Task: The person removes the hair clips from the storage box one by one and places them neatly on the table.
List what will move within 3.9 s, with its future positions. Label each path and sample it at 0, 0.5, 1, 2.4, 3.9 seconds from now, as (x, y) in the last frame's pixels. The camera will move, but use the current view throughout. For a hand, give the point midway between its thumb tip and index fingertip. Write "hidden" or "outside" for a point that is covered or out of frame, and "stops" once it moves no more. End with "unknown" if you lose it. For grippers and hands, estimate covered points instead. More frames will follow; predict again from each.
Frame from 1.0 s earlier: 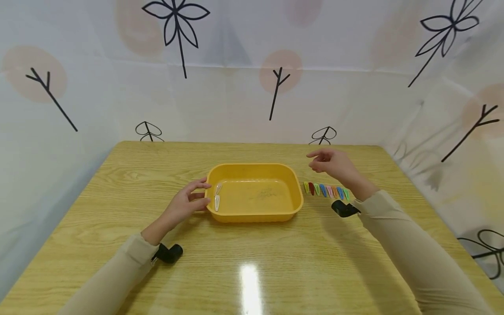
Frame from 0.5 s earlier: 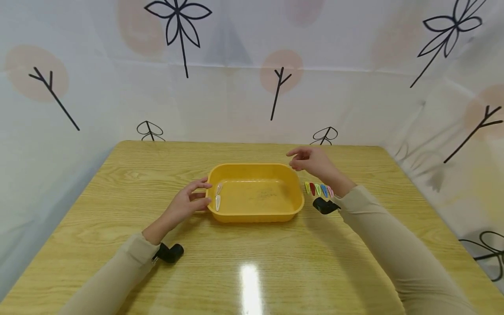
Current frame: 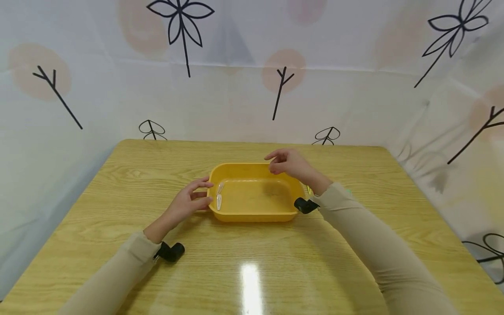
white hair clip: (219, 202) (219, 202) (219, 202) (223, 192) (236, 182)
right hand: (273, 164) (254, 169) (240, 185) (229, 191) (243, 182)

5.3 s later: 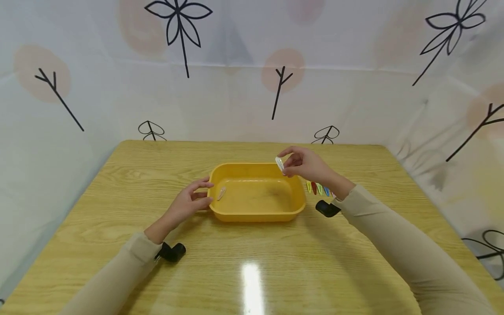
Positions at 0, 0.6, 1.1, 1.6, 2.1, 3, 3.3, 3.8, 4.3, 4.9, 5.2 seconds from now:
white hair clip: (280, 164) (303, 170) (319, 176) (336, 180) (350, 184) (356, 193) stops
right hand: (287, 165) (309, 169) (326, 176) (344, 179) (359, 183) (363, 193) (363, 192) (364, 185) (352, 172) (326, 165) (311, 161)

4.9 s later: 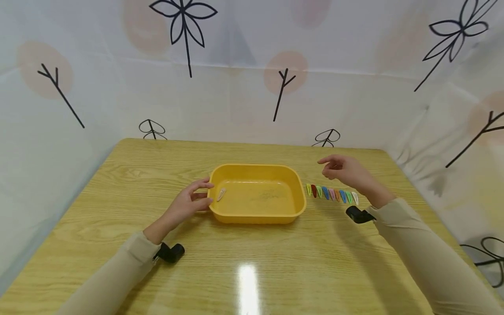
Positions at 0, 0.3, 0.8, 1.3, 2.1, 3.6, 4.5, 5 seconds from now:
pale pink hair clip: (221, 194) (221, 194) (221, 194) (221, 194) (221, 194) (222, 195) (222, 192) (226, 179)
right hand: (327, 168) (312, 164) (288, 161) (269, 165) (243, 178) (228, 195) (228, 192) (231, 179)

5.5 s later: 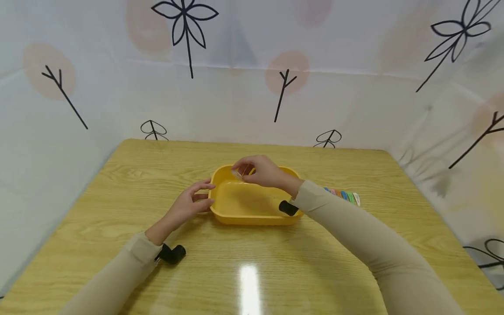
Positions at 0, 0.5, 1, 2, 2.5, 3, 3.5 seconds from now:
pale pink hair clip: (238, 175) (257, 174) (283, 174) (331, 179) (348, 183) (360, 191) (363, 200)
right hand: (243, 174) (263, 175) (290, 174) (336, 178) (355, 182) (368, 190) (372, 199)

